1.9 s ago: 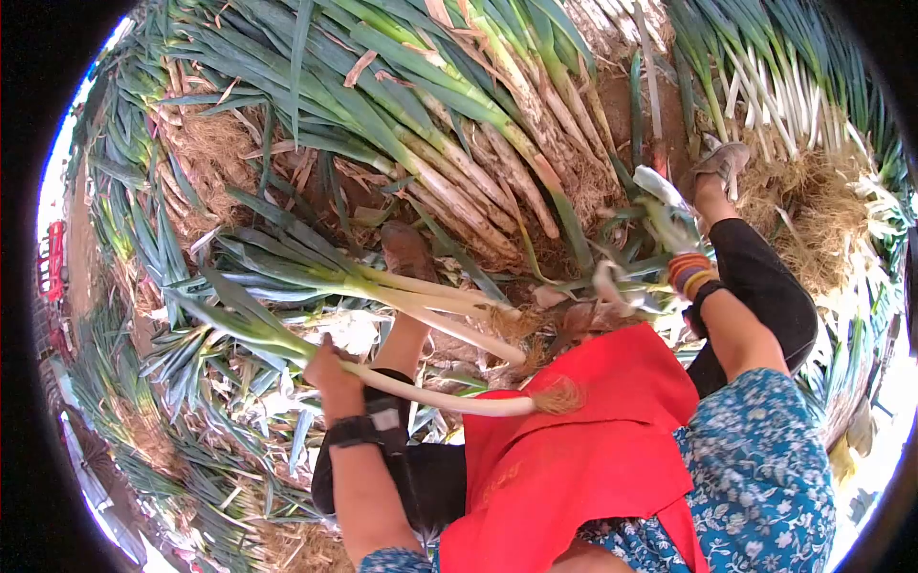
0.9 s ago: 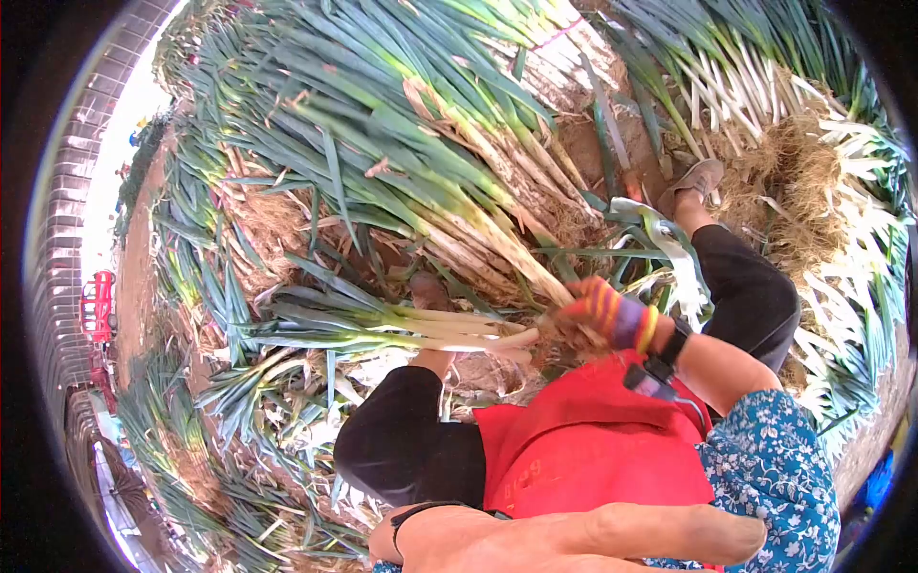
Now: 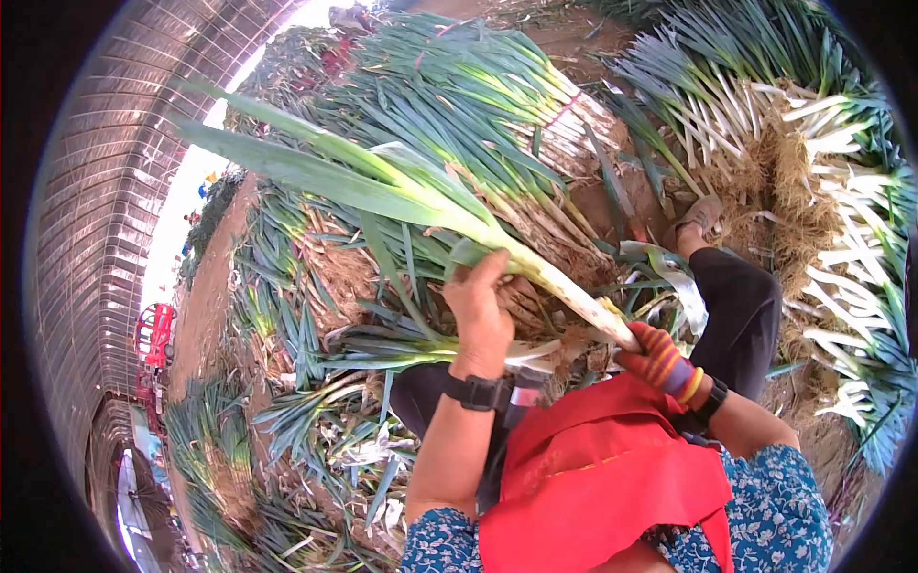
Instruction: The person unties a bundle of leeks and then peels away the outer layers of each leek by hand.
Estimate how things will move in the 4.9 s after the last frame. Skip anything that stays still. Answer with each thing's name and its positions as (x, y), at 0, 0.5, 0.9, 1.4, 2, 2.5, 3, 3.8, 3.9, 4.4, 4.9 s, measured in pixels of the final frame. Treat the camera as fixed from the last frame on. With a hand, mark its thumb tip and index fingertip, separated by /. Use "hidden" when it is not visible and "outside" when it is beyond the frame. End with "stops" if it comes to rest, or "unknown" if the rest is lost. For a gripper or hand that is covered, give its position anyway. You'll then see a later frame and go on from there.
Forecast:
long leek with broad green leaves: (488, 236) (485, 225) (464, 300) (450, 310) (463, 303) (444, 320) (443, 329) (470, 343) stops
left hand: (498, 255)/(497, 248) (570, 324)/(565, 311) (424, 287)/(433, 284) (389, 311)/(418, 286) (458, 303)/(474, 286) (416, 310)/(433, 314) (410, 318)/(429, 320) (459, 343)/(468, 334) (454, 350)/(464, 336) (464, 339)/(474, 331) (520, 354)/(527, 340)
right hand: (616, 361)/(618, 336) (616, 316)/(624, 288) (593, 326)/(603, 277) (576, 312)/(578, 304) (480, 328)/(473, 291) (585, 335)/(575, 303) (528, 357)/(522, 330) (549, 355)/(558, 352) (560, 357)/(562, 349) (555, 367)/(545, 354) (592, 343)/(596, 333)

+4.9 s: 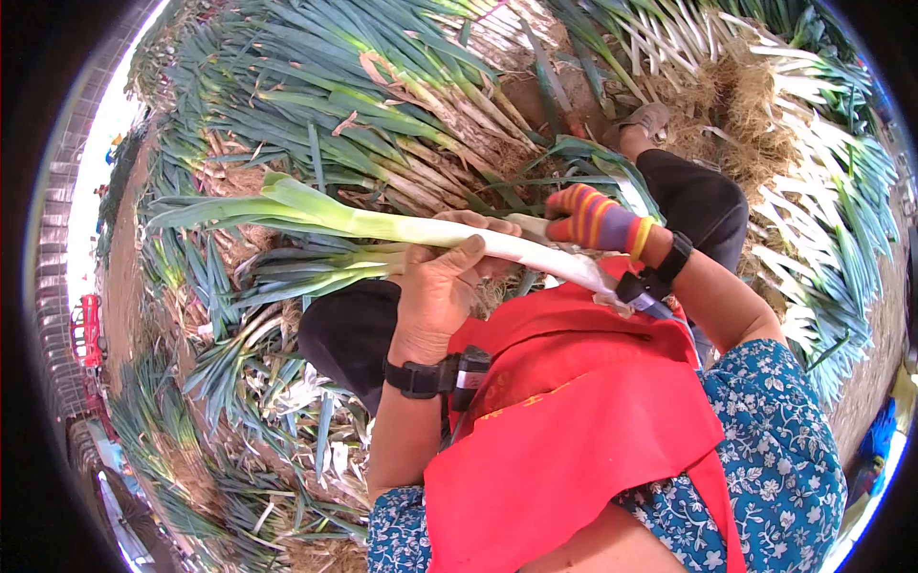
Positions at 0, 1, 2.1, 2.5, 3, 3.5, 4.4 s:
long leek with broad green leaves: (402, 229) (341, 121) (322, 288) (314, 294) (318, 288) (337, 280) (322, 324)
left hand: (478, 238)/(484, 221) (531, 352)/(538, 339) (397, 247)/(388, 229) (385, 251)/(383, 244) (289, 293)/(294, 287) (316, 277)/(320, 265) (328, 332)/(307, 311)
right hand: (552, 232)/(554, 220) (507, 189)/(502, 179) (471, 197)/(464, 157) (472, 158)/(471, 163) (595, 215)/(590, 174) (548, 192)/(533, 188) (585, 181)/(583, 177)

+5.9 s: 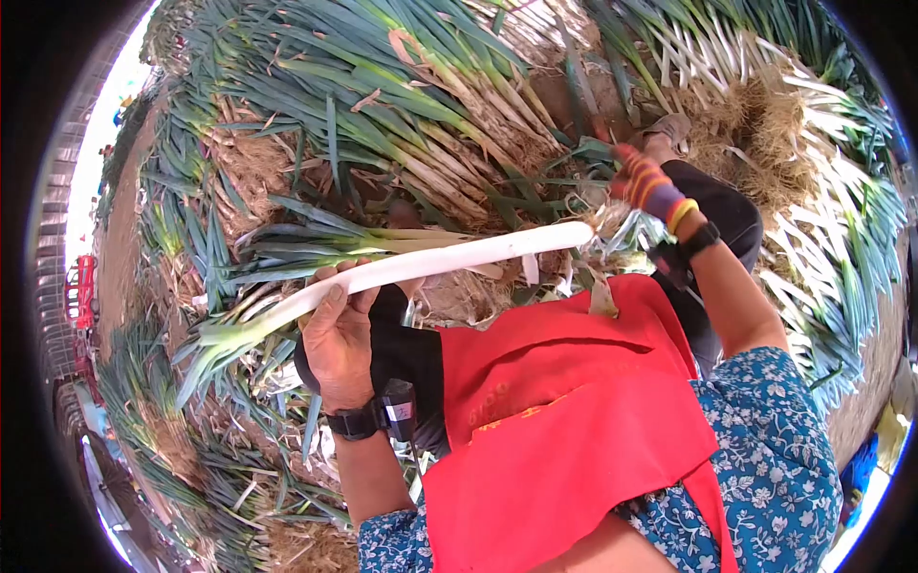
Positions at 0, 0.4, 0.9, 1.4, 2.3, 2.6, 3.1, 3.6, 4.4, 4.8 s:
long leek with broad green leaves: (359, 279) (370, 259) (323, 280) (361, 254) stops
thick leek with bushy roots: (448, 126) (448, 126) (448, 126) (423, 102) (353, 114) (372, 91) (374, 83) (403, 69) (351, 95) (409, 72)
left hand: (337, 290)/(330, 271) (347, 264)/(346, 253) (347, 261)/(344, 261) (390, 171)/(397, 173) (356, 103)/(356, 99) (393, 104)/(407, 92) (398, 100)/(416, 96) (421, 85)/(435, 86) (432, 141)/(426, 121) (506, 136)/(499, 105)
right hand: (610, 190)/(610, 154) (548, 203)/(519, 215) (569, 218)/(568, 195) (481, 146)/(484, 135) (489, 196)/(488, 167) (441, 129)/(443, 79) (434, 51)/(435, 52) (539, 74)/(522, 72) (563, 274)/(567, 242) (580, 258)/(581, 228)

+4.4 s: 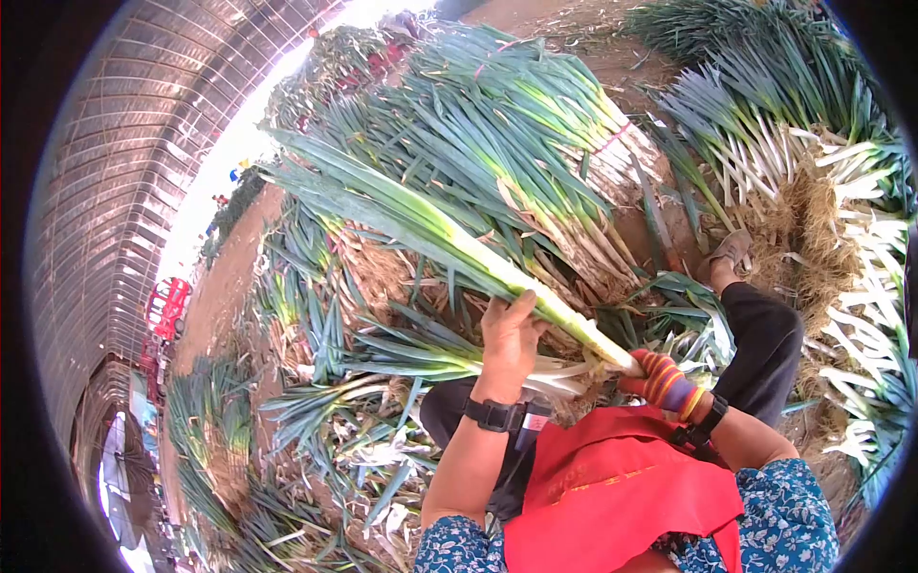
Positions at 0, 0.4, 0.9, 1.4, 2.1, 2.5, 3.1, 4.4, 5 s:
thick leek with bushy roots: (480, 258) (510, 251) (500, 244) (461, 282) (448, 371) (413, 483) (442, 403) (459, 424) (438, 377)
left hand: (531, 295)/(527, 280) (572, 296)/(569, 274) (568, 293)/(585, 287) (621, 353)/(633, 349) (475, 360)/(484, 385) (309, 454)/(326, 489) (359, 385)/(375, 419) (362, 407)/(374, 437) (396, 378)/(410, 367)
right hand: (621, 388)/(627, 364) (634, 376)/(637, 354) (626, 399)/(617, 362) (616, 377)/(628, 307) (593, 372)/(593, 377) (707, 296)/(706, 303) (617, 341)/(611, 319) (612, 381)/(611, 376) (666, 323)/(659, 297)

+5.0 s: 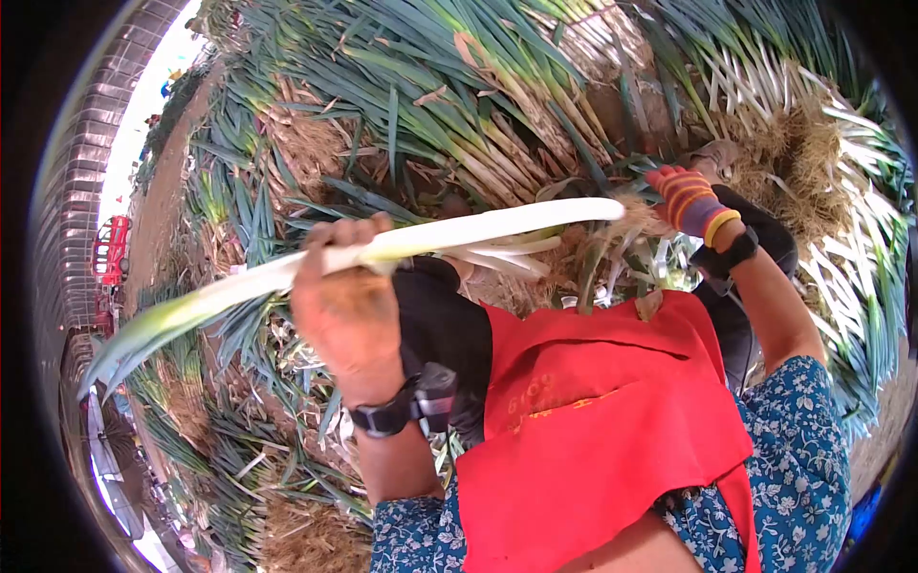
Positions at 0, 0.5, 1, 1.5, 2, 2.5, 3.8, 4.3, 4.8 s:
thick leek with bushy roots: (373, 249) (425, 236) (437, 234) (447, 287) (440, 307) (412, 245) (437, 253) (440, 249) (447, 255)
left hand: (307, 254)/(329, 235) (450, 218)/(471, 204) (469, 214)/(478, 212) (493, 271)/(493, 263) (455, 294)/(464, 285) (324, 239)/(330, 243) (478, 236)/(479, 231) (505, 268)/(498, 244) (515, 285)/(508, 264)
right hand: (657, 205)/(652, 173) (508, 283)/(493, 220) (634, 310)/(619, 292) (646, 256)/(637, 245) (685, 252)/(685, 246) (634, 196)/(633, 182) (574, 257)/(574, 241) (573, 284)/(564, 258) (574, 314)/(573, 306)

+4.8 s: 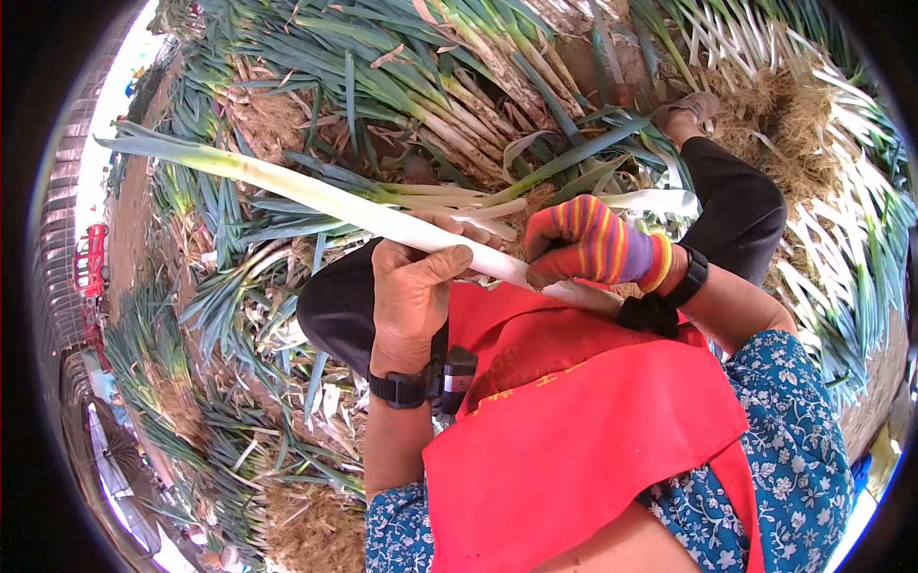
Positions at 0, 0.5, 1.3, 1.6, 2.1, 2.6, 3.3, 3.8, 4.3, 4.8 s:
thick leek with bushy roots: (387, 223) (365, 194) (389, 213) (396, 191) (411, 186) (388, 194) (388, 216) (398, 212) (397, 203) (386, 226)
left hand: (466, 251)/(458, 227) (409, 175)/(405, 171) (414, 178)/(422, 184) (396, 169)/(399, 177) (423, 162)/(434, 171) (387, 172)/(391, 180) (414, 192)/(412, 193) (435, 207)/(430, 198) (426, 197)/(419, 187) (433, 229)/(418, 206)
right hand: (537, 280)/(537, 270) (552, 288)/(537, 262) (546, 200)/(543, 188) (569, 234)/(567, 225) (510, 199)/(495, 190) (601, 243)/(585, 204) (578, 199)/(568, 170) (604, 149)/(604, 157) (580, 195)/(570, 166) (578, 200)/(581, 186)

